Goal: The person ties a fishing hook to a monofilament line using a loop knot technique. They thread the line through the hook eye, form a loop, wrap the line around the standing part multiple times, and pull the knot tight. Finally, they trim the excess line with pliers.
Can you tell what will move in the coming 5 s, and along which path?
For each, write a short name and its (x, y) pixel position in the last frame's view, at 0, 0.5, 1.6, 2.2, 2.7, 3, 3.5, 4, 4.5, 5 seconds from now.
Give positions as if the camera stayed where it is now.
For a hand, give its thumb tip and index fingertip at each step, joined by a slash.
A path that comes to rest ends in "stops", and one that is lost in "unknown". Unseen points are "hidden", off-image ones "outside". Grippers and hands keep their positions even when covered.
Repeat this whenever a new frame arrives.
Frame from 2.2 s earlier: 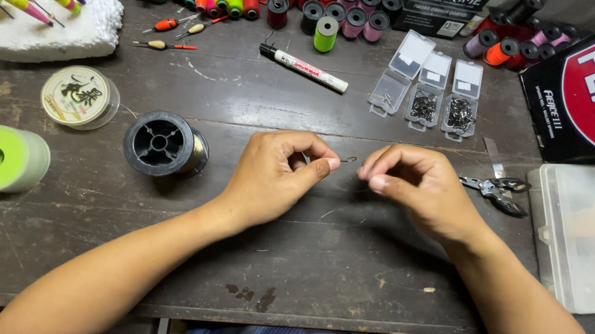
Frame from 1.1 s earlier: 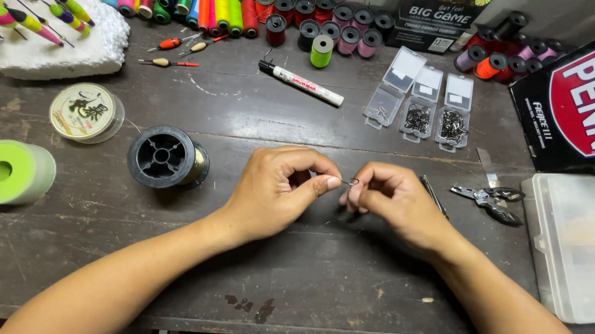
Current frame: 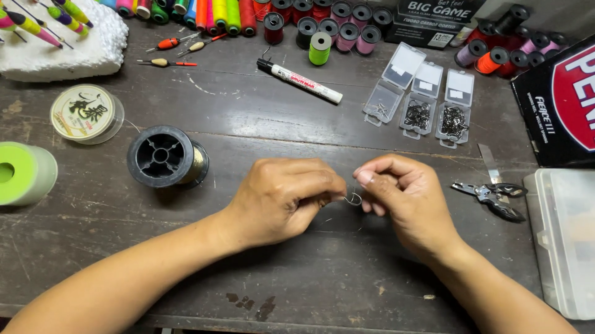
small metal fishing hook: (353, 199) (344, 168) (351, 196) (346, 173) (348, 178) (352, 189) (347, 179) (344, 174) (351, 184) (346, 169)
thin monofilament fishing line: (351, 189) (334, 179) (350, 187) (335, 182) (341, 187) (350, 181) (339, 183) (334, 186) (346, 179) (335, 181)
left hand: (331, 190)/(340, 195) (327, 168)/(324, 173) (316, 184)/(340, 192) (324, 173)/(328, 178) (326, 177)/(331, 182) (330, 181)/(339, 187) (329, 179)/(332, 184) (328, 176)/(329, 181) (330, 180)/(337, 187) (328, 171)/(328, 176)
right hand: (360, 174)/(358, 181) (337, 192)/(338, 193) (360, 176)/(359, 179) (340, 191)/(340, 188) (348, 197)/(347, 195) (362, 175)/(361, 174) (344, 178)/(337, 178) (337, 197)/(332, 195) (354, 169)/(347, 167) (338, 193)/(337, 194)

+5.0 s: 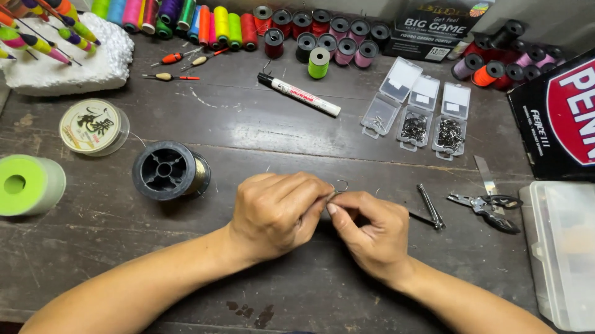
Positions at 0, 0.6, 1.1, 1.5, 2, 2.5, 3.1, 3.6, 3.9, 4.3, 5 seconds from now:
small metal fishing hook: (340, 187) (346, 208) (341, 185) (339, 178) (342, 194) (346, 194) (340, 180) (345, 202) (346, 204) (345, 195) (340, 185)
thin monofilament fishing line: (330, 197) (343, 200) (332, 192) (330, 189) (338, 187) (338, 190) (329, 192) (341, 194) (342, 197) (336, 194) (329, 197)
left hand: (323, 190)/(323, 194) (323, 195)/(334, 208) (323, 186)/(325, 193) (318, 176)/(317, 189) (321, 184)/(324, 198) (329, 189)/(331, 196) (325, 183)/(322, 192) (329, 191)/(332, 204) (324, 192)/(333, 205) (325, 189)/(332, 198) (320, 183)/(326, 193)
right hand: (333, 208)/(333, 208) (350, 193)/(344, 191) (332, 196)/(330, 195) (333, 198)/(330, 194) (345, 185)/(339, 180) (342, 179)/(338, 179) (330, 199)/(327, 196) (347, 187)/(342, 188) (348, 185)/(344, 185) (338, 186)/(336, 184) (335, 205)/(330, 203)

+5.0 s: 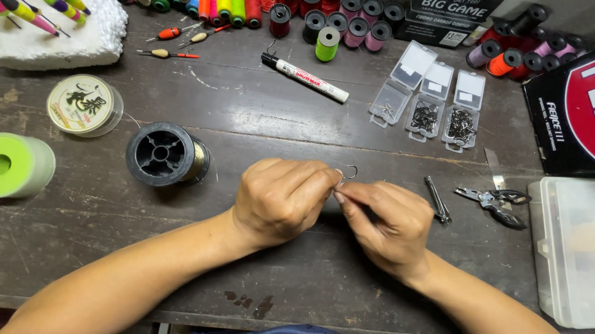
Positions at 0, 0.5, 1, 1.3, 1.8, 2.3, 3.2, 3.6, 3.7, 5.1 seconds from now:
small metal fishing hook: (350, 173) (358, 201) (357, 187) (358, 186) (362, 193) (354, 182) stops
thin monofilament fishing line: (337, 186) (352, 191) (345, 186) (348, 185) (353, 188) (356, 188) (365, 191) (366, 186) (373, 184) (352, 186)
left hand: (328, 170)/(334, 182) (336, 189)/(342, 202) (340, 186)/(342, 194) (343, 184)/(346, 189) (348, 190)/(352, 194) (335, 182)/(340, 184) (333, 184)/(342, 184) (331, 182)/(342, 184) (332, 182)/(341, 183) (338, 183)/(348, 181)
right hand: (342, 195)/(336, 193) (358, 181)/(355, 182) (342, 180)/(339, 184) (343, 176)/(339, 182) (356, 171)/(345, 172) (369, 184)/(372, 186) (377, 183)/(381, 182) (423, 168)/(417, 170) (432, 166)/(431, 166) (358, 191)/(356, 185)

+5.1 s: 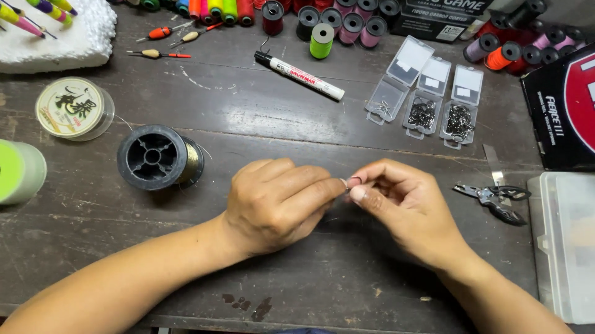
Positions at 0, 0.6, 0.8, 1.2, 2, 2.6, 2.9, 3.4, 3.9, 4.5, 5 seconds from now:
small metal fishing hook: (352, 184) (354, 187) (358, 188) (357, 194) (356, 192) (349, 181) (350, 180) (350, 181) (350, 190) (347, 178) (339, 170)
thin monofilament fishing line: (347, 187) (345, 190) (346, 194) (347, 199) (346, 197) (337, 180) (337, 180) (342, 183) (341, 191) (359, 179) (332, 174)
left hand: (331, 185)/(342, 182) (330, 189)/(336, 187) (325, 190)/(335, 190) (323, 193)/(337, 195) (326, 189)/(339, 191) (313, 184)/(323, 173) (314, 185)/(328, 172) (332, 183)/(334, 183) (338, 198)/(345, 186) (330, 179)/(322, 188) (327, 175)/(320, 179)
right hand: (353, 192)/(351, 186) (356, 191)/(357, 194) (354, 196)/(349, 197) (353, 200)/(354, 199) (351, 200)/(353, 197) (376, 184)/(369, 189) (379, 178)/(373, 184) (366, 187)/(365, 177) (365, 185)/(365, 186) (377, 173)/(375, 180) (389, 151)/(384, 142)

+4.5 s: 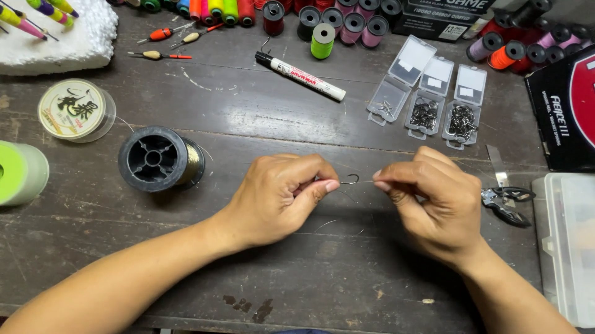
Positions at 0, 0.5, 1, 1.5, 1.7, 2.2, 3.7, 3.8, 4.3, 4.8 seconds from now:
small metal fishing hook: (351, 180) (343, 172) (357, 190) (353, 193) (355, 193) (355, 195) (361, 199) (361, 198) (349, 186) (349, 202)
thin monofilament fishing line: (363, 182) (335, 176) (348, 196) (342, 195) (343, 194) (347, 195) (352, 201) (351, 197) (340, 187) (348, 202)
left hand: (334, 182)/(326, 190) (330, 177)/(323, 181) (342, 194)/(336, 193) (346, 198)/(327, 188) (347, 196)/(327, 189) (344, 195)/(332, 190) (318, 187)/(336, 207) (317, 183)/(334, 205) (329, 172)/(331, 181) (339, 199)/(341, 201)
right hand: (381, 176)/(379, 182) (393, 153)/(388, 144) (361, 193)/(365, 199) (360, 196)/(363, 205) (359, 196)/(363, 205) (358, 199)/(362, 208) (367, 199)/(372, 211) (368, 199)/(374, 209) (362, 184)/(362, 185) (361, 199)/(355, 198)

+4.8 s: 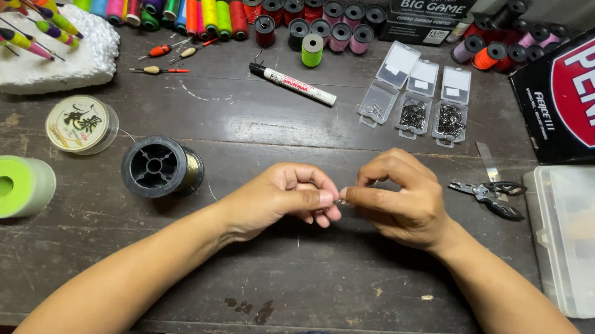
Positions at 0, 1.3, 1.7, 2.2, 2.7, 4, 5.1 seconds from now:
small metal fishing hook: (339, 200) (327, 193) (323, 184) (328, 180) (326, 186) (343, 206) (342, 210)
thin monofilament fishing line: (338, 200) (339, 188) (340, 181) (335, 181) (334, 191) (344, 213) (343, 216)
silver nail clipper: (432, 194) (432, 194) (432, 194) (432, 194) (420, 195) (377, 191) (373, 196)
left hand: (331, 199)/(333, 201) (326, 181)/(330, 182) (321, 174)/(326, 168) (321, 177)/(323, 175) (325, 180)/(328, 175) (340, 200)/(341, 196) (341, 202)/(341, 201)
right hand: (350, 196)/(345, 196) (352, 184)/(356, 186) (355, 168)/(356, 170) (408, 152)/(415, 154) (421, 211)/(423, 179) (388, 213)/(405, 166) (381, 207)/(402, 174)

